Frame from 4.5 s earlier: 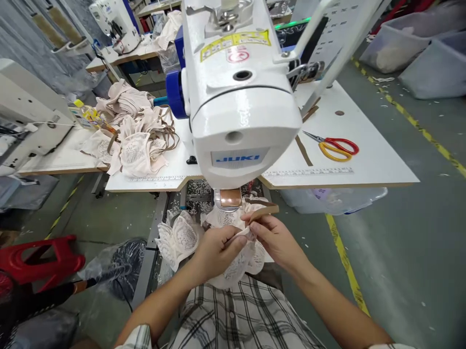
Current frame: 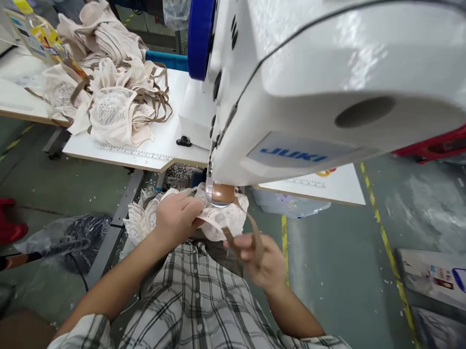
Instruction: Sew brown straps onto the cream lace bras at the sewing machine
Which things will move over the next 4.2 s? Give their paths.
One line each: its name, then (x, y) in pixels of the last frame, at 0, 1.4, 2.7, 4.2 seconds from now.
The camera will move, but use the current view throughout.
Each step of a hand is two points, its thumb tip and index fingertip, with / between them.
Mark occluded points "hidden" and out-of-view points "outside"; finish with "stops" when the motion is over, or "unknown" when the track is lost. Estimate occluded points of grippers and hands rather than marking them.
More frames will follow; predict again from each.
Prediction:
cream lace bra piece: (215, 219) (204, 265) (248, 211) (248, 211)
cream lace bra piece: hidden hidden (223, 249) (236, 253)
brown strap: (244, 238) (226, 225) (235, 224) hidden
brown strap: hidden hidden (290, 135) (260, 226)
left hand: (211, 212)/(197, 215) (221, 245)/(224, 239) (224, 226)/(216, 234) (243, 247)/(218, 247)
right hand: (239, 249)/(230, 241) (233, 237)/(236, 225) (314, 105)/(302, 110) (270, 223)/(248, 222)

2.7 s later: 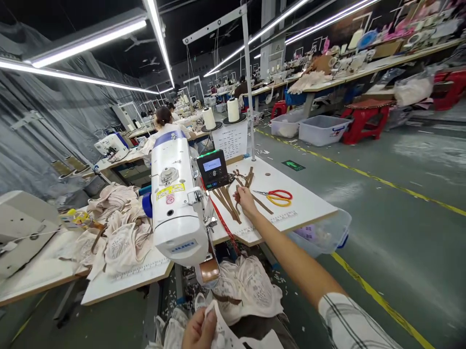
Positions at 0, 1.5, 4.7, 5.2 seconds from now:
cream lace bra piece: (227, 334) (240, 334) (223, 300) (224, 299)
brown strap: (237, 204) (245, 291) hidden hidden
left hand: (214, 305)/(221, 321) (236, 321)/(231, 339) (209, 272)/(213, 268) (209, 274)/(214, 267)
right hand: (235, 186)/(233, 188) (244, 283)/(240, 292) (211, 247)/(218, 246) (210, 244)/(215, 246)

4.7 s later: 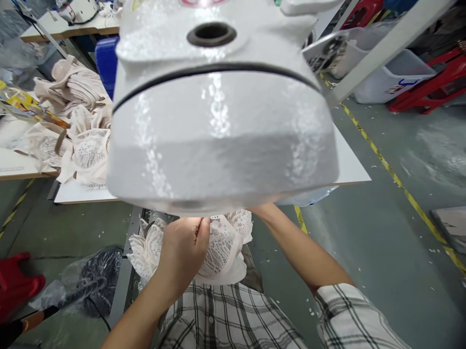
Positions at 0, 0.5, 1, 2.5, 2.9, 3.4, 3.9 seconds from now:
cream lace bra piece: (220, 250) (223, 251) (222, 248) (228, 236) (229, 233) (232, 232) (235, 232)
left hand: (206, 217)/(212, 211) (208, 220)/(213, 211) (204, 224)/(209, 214) (215, 235)/(216, 212) (220, 231)/(216, 209) stops
right hand: (214, 187)/(227, 188) (215, 183)/(221, 187) (213, 182)/(212, 183) (216, 182)/(218, 184) unknown

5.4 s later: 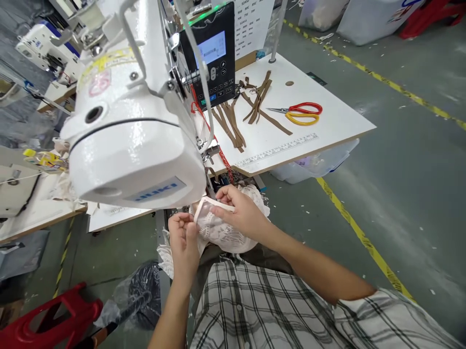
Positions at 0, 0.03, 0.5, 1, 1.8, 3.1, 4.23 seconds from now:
cream lace bra piece: (222, 228) (223, 230) (245, 235) (253, 240) (250, 268) (225, 220) (250, 222)
cream lace bra piece: hidden hidden hidden hidden (175, 264) (184, 257) (259, 243)
brown strap: hidden hidden (228, 221) (224, 263) hidden hidden hidden
left hand: (191, 222)/(190, 217) (193, 225)/(193, 221) (215, 228)/(226, 230) (202, 267)/(205, 298) (221, 271)/(216, 238) (179, 259)/(174, 254) (225, 222)/(229, 224)
right hand: (213, 208)/(217, 201) (215, 209)/(218, 202) (249, 231)/(243, 236) (255, 238)/(253, 245) (244, 245)/(231, 238) (223, 222)/(228, 213) (243, 153)/(247, 155)

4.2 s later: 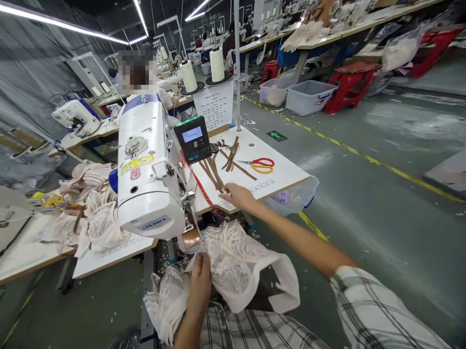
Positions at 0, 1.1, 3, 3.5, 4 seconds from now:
cream lace bra piece: (237, 273) (209, 283) (193, 271) (192, 271) (196, 265)
brown strap: (217, 178) (211, 238) hidden hidden hidden
left hand: (208, 254)/(213, 257) (207, 256)/(212, 255) (189, 244)/(194, 239) (188, 244)/(194, 242) (188, 248)/(193, 243)
right hand: (220, 197)/(225, 198) (208, 232)/(208, 234) unknown

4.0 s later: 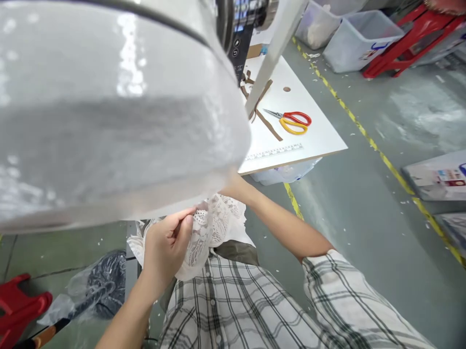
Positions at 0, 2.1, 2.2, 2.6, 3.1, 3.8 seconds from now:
cream lace bra piece: (198, 240) (202, 222) (204, 221) (205, 219) (210, 216) (200, 221)
left hand: (189, 218)/(194, 211) (205, 226)/(201, 204) (204, 224)/(200, 203) (204, 222)/(200, 202) (206, 222)/(201, 201) (184, 220)/(173, 202)

